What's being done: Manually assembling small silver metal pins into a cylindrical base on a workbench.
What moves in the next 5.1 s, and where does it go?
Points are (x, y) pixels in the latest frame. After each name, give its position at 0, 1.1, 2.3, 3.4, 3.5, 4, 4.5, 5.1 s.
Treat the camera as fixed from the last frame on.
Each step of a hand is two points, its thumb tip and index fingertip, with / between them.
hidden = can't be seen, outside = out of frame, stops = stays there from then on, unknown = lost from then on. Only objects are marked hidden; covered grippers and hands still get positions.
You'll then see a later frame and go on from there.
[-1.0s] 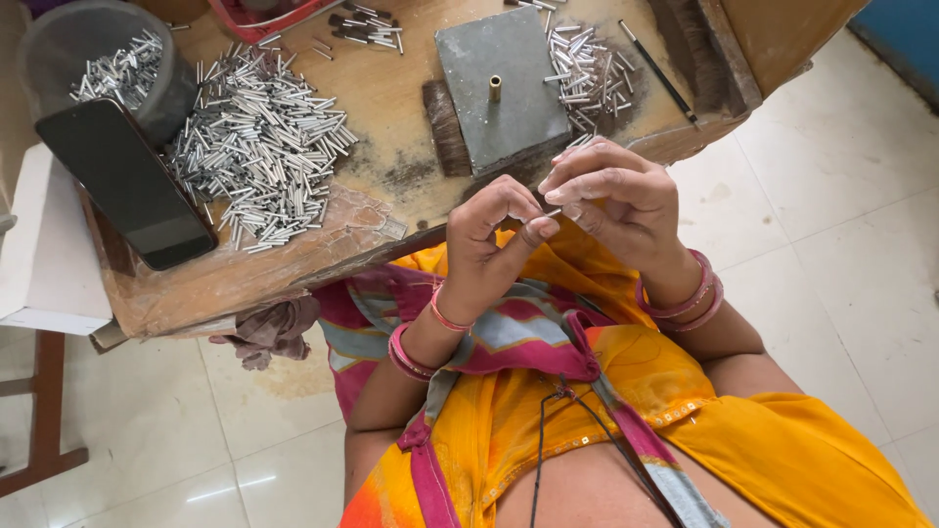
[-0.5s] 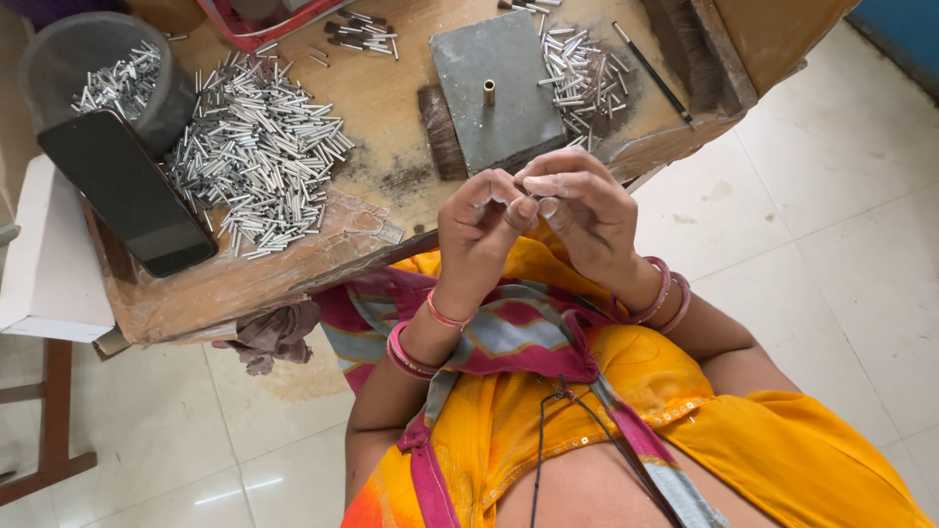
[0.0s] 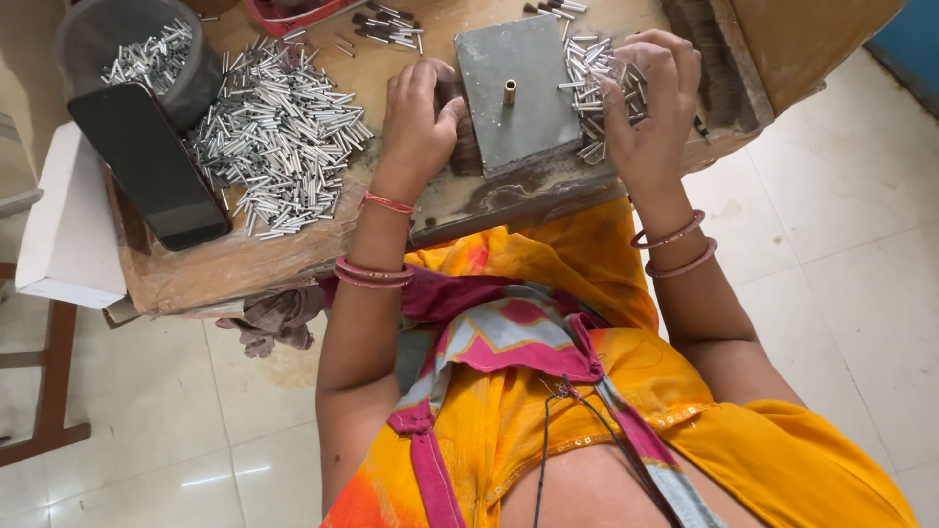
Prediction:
small thin brown film piece: hidden hidden (486, 208) (501, 220) (495, 232) (517, 208) (517, 205) (520, 199)
left hand: (458, 103)/(448, 75) (458, 158)/(459, 146) (463, 170)/(461, 161) (488, 222)/(484, 223) (493, 226)/(492, 224) (340, 162)/(348, 142) (415, 189)/(425, 169) (438, 205)/(450, 183)
right hand: (605, 76)/(621, 58) (477, 162)/(475, 144) (503, 220)/(503, 207) (502, 236)/(505, 206) (503, 239)/(501, 217) (519, 205)/(515, 203) (519, 205)/(521, 197) (520, 204)/(527, 194)

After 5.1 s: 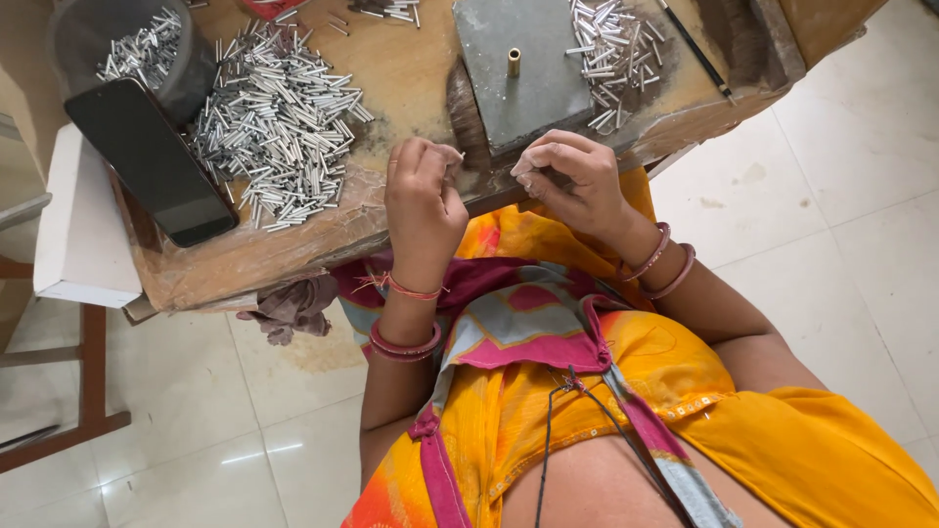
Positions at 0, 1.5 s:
small thin brown film piece: (524, 170) (524, 195)
small silver metal pin: (459, 157) (506, 180)
left hand: (439, 181)/(450, 158) (514, 192)/(516, 185)
right hand: (524, 175)/(530, 165) (545, 185)/(534, 177)

